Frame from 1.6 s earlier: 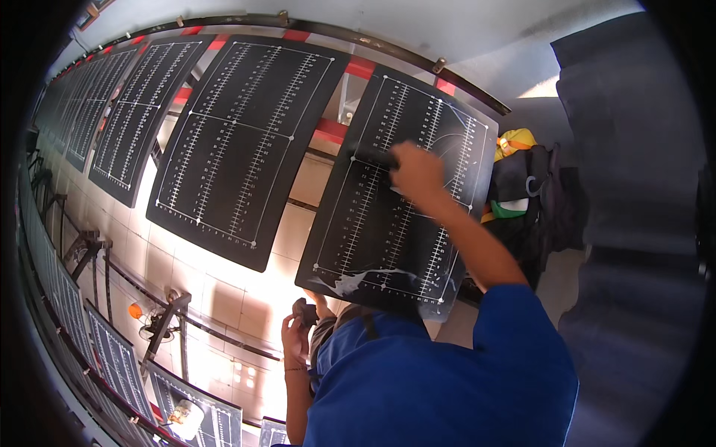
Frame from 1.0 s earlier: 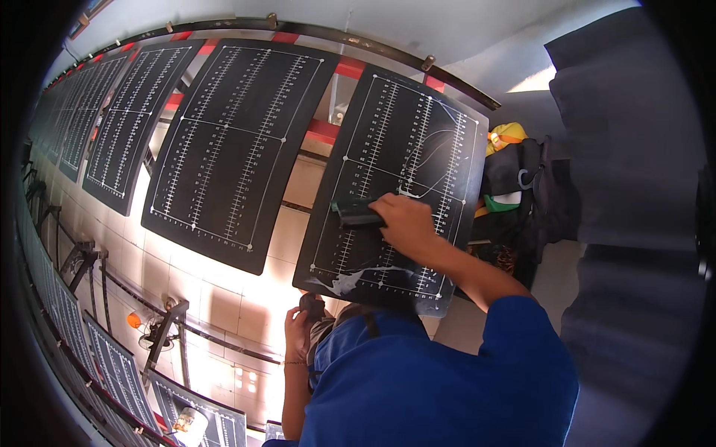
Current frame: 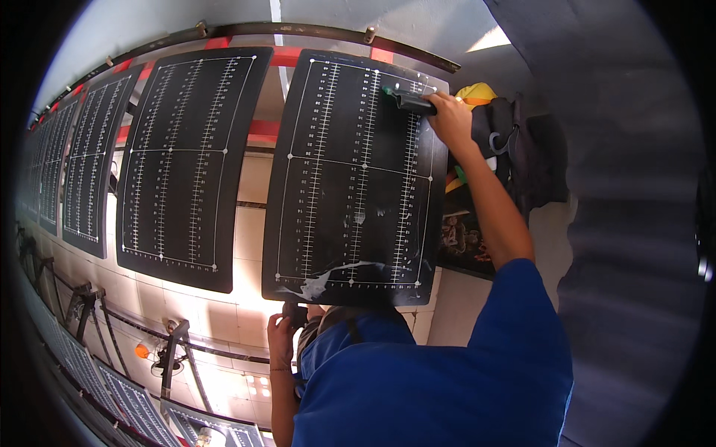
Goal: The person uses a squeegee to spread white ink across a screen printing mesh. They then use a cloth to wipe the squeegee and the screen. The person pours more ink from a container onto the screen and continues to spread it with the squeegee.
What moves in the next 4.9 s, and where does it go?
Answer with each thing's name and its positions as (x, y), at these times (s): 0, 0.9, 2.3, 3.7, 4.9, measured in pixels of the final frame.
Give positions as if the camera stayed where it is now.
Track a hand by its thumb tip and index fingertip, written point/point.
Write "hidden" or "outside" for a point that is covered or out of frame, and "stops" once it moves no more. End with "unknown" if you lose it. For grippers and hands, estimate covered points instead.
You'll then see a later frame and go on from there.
black squeegee with green blade: (414, 102) (420, 96) (372, 214) (419, 149) (406, 274)
crumpled grey cloth: (295, 315) (299, 319) (351, 313) (379, 307) (399, 280)
left hand: (291, 318)/(289, 312) (297, 326)/(291, 320) (346, 318)/(341, 313) (371, 312)/(368, 306) (394, 287)/(387, 279)
right hand: (433, 120)/(426, 104) (443, 105)/(435, 92) (393, 221)/(386, 201) (438, 156)/(435, 139) (419, 286)/(419, 263)

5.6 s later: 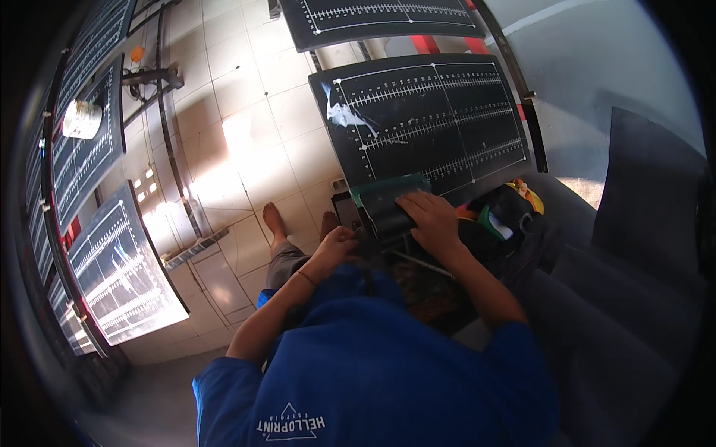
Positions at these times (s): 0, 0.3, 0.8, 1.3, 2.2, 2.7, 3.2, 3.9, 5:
black squeegee with green blade: (392, 205) (396, 191) (405, 223) (420, 221) (443, 182) (112, 238) (132, 233) (429, 129) (351, 103)
crumpled grey cloth: (362, 240) (368, 243) (377, 250) (383, 249) (373, 246) hidden hidden (307, 184) (333, 148)
left hand: (356, 243)/(355, 236) (360, 243)/(357, 238) (366, 247)/(364, 242) (369, 249)/(371, 241) (364, 242)/(364, 235) (276, 237)/(285, 228) (239, 253)/(243, 239) (298, 186)/(297, 177) (324, 144)/(323, 140)
right hand: (414, 222)/(402, 201) (420, 204)/(409, 184) (428, 228)/(412, 218) (439, 220)/(428, 218) (456, 191)/(449, 183) (132, 248)/(126, 232) (142, 236)/(130, 227) (428, 143)/(439, 137) (366, 120)/(375, 100)

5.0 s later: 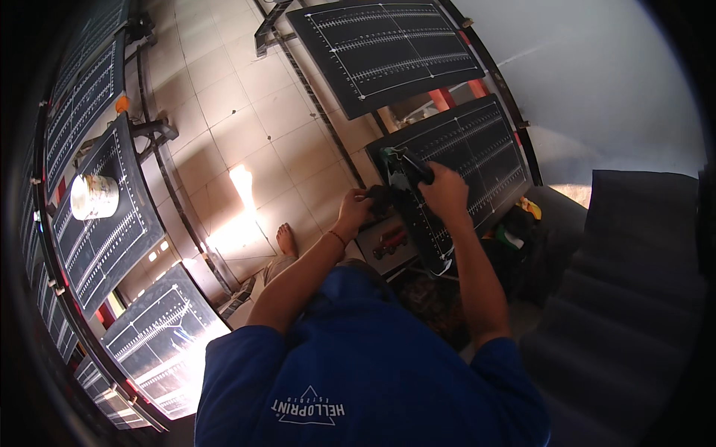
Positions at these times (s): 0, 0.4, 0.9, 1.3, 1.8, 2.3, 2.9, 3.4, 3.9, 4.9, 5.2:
black squeegee with green blade: (407, 170) (410, 168) (437, 196) (463, 196) (377, 201) (137, 370) (144, 326) (276, 167) (403, 147) (449, 239) (435, 209)
crumpled grey cloth: (379, 201) (378, 216) (391, 226) (368, 251) (339, 275) (311, 284) (298, 291) (324, 287) (366, 272) (419, 277) (418, 279)
left hand: (372, 199)/(367, 193) (372, 216)/(368, 207) (385, 228)/(380, 220) (362, 253)/(356, 246) (331, 277)/(329, 270) (306, 289)/(298, 280) (294, 296)/(288, 288) (319, 291)/(315, 278) (361, 276)/(358, 268) (415, 274)/(410, 263) (414, 274)/(409, 263)
right hand: (423, 185)/(427, 166) (433, 168)/(423, 157) (463, 189)/(452, 181) (475, 196)/(462, 187) (389, 213)/(365, 193) (143, 361)/(140, 355) (149, 324)/(146, 318) (307, 175)/(300, 155) (420, 153)/(414, 137) (469, 238)/(461, 223) (452, 216)/(447, 201)

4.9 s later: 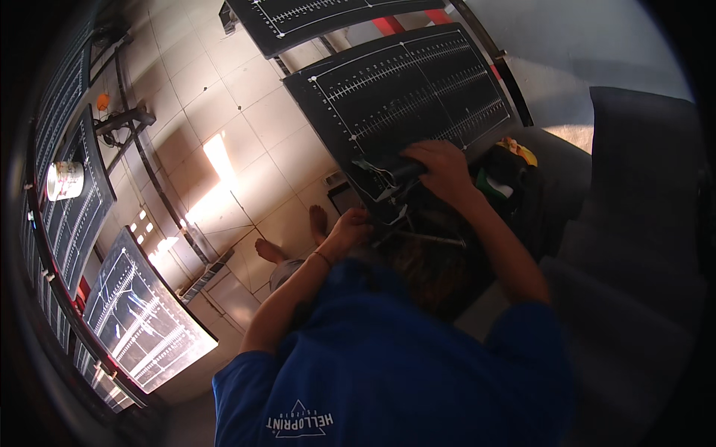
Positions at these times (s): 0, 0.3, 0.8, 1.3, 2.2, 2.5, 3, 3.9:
black squeegee with green blade: (394, 175) (367, 137) (400, 190) (401, 214) (408, 212) (418, 174) (388, 201) (426, 143)
crumpled grey cloth: (378, 231) (378, 233) (377, 237) (383, 238) (388, 231) (376, 232) (353, 243) (341, 238)
left hand: (372, 227)/(367, 215) (372, 228)/(368, 216) (370, 229)/(374, 227) (377, 227)/(380, 220) (380, 230)/(379, 222) (369, 230)/(370, 225) (347, 238)/(348, 232) (338, 232)/(337, 228)
right hand: (423, 173)/(406, 152) (394, 145)/(379, 124) (421, 198)/(406, 188) (426, 227)/(415, 205) (431, 220)/(424, 201) (436, 193)/(440, 171) (406, 216)/(414, 202) (437, 164)/(444, 150)

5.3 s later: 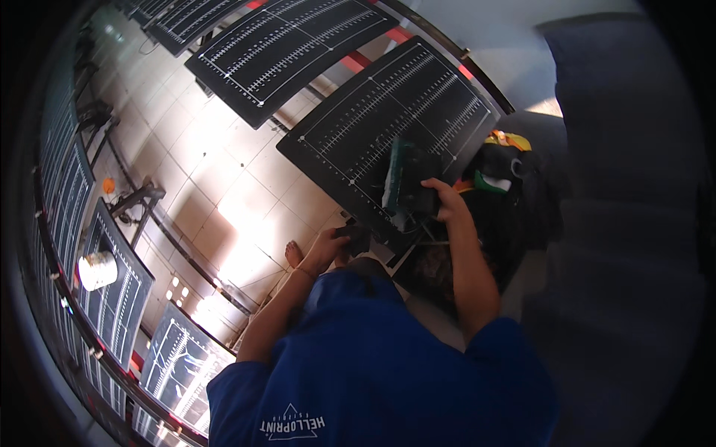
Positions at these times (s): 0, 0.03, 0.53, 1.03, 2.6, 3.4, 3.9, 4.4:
black squeegee with green blade: (412, 186) (413, 183) (359, 154) (194, 389) (356, 141) (380, 241) (392, 243) (334, 212)
crumpled grey cloth: (355, 239) (354, 238) (328, 254) (285, 303) (318, 282) (368, 254) (392, 251) (316, 238)
left hand: (348, 237)/(349, 235) (348, 238)/(348, 235) (323, 255)/(325, 249) (280, 310)/(274, 301) (313, 284)/(316, 277) (362, 253)/(364, 250) (385, 244)/(386, 233) (308, 241)/(309, 239)
right hand: (423, 182)/(414, 180) (424, 181)/(415, 178) (368, 164)/(345, 159) (194, 390)/(188, 378) (366, 160)/(370, 137) (394, 257)/(399, 239) (408, 255)/(414, 236) (347, 223)/(335, 207)

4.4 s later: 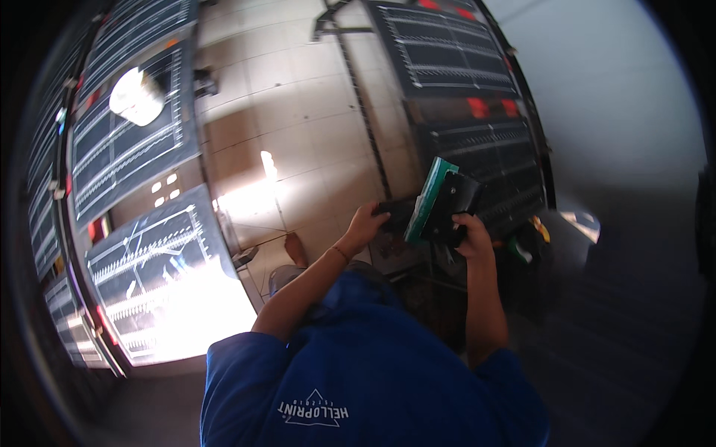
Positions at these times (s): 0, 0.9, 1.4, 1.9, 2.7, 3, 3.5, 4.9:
black squeegee with green blade: (444, 203) (134, 238) (206, 219) (417, 174) (449, 139) (468, 157) (419, 141) (518, 192)
crumpled grey cloth: (395, 216) (230, 318) (222, 301) (286, 240) (376, 233) (359, 227) (359, 189) (329, 174)
left hand: (387, 215)/(386, 214) (231, 325)/(232, 331) (220, 309)/(219, 320) (275, 245)/(268, 252) (370, 232)/(369, 230) (355, 226)/(357, 224) (354, 185)/(356, 183) (326, 170)/(325, 170)
right hand: (454, 217)/(444, 201) (150, 236)/(147, 225) (228, 222)/(226, 210) (428, 185)/(408, 174) (455, 160)/(460, 151) (476, 173)/(482, 163) (422, 157)/(426, 150) (519, 210)/(525, 199)

